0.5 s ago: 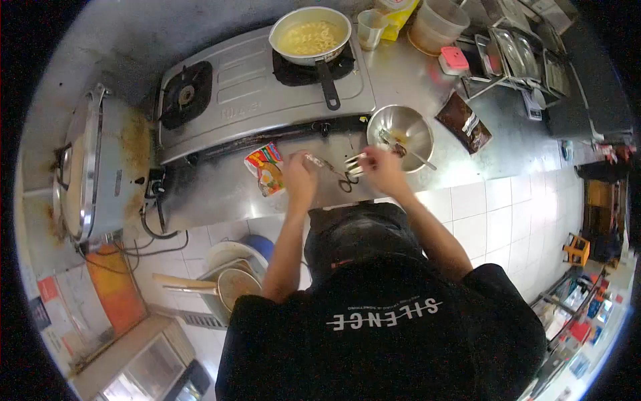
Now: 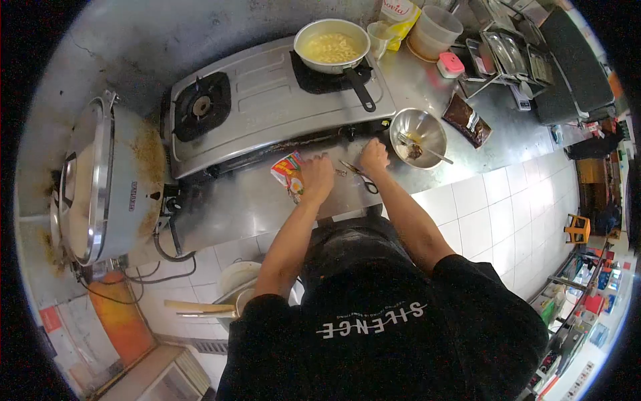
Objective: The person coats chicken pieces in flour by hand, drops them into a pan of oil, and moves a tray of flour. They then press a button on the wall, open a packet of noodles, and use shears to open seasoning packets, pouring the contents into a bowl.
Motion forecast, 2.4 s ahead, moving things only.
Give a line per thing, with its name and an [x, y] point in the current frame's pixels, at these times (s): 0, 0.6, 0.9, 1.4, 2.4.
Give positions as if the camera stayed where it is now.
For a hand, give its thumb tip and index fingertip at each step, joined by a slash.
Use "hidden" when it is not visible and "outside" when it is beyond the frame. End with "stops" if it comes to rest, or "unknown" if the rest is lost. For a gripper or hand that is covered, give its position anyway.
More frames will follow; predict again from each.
colorful instant noodle packet: [288, 172] [288, 172] [298, 177] [304, 184] [285, 172]
silver foil seasoning sachets: [366, 169] [338, 176] [342, 186] [334, 175] hidden
clear oil seasoning sachet: [339, 171] [319, 190] hidden hidden hidden
left hand: [328, 168]/[324, 166] [327, 183]/[325, 183] [312, 200]/[305, 185] [303, 189]/[302, 191] [298, 183]/[293, 180]
right hand: [365, 150]/[373, 145] [339, 174]/[336, 173] [341, 184]/[343, 180] [333, 177]/[336, 173] [429, 149]/[428, 142]

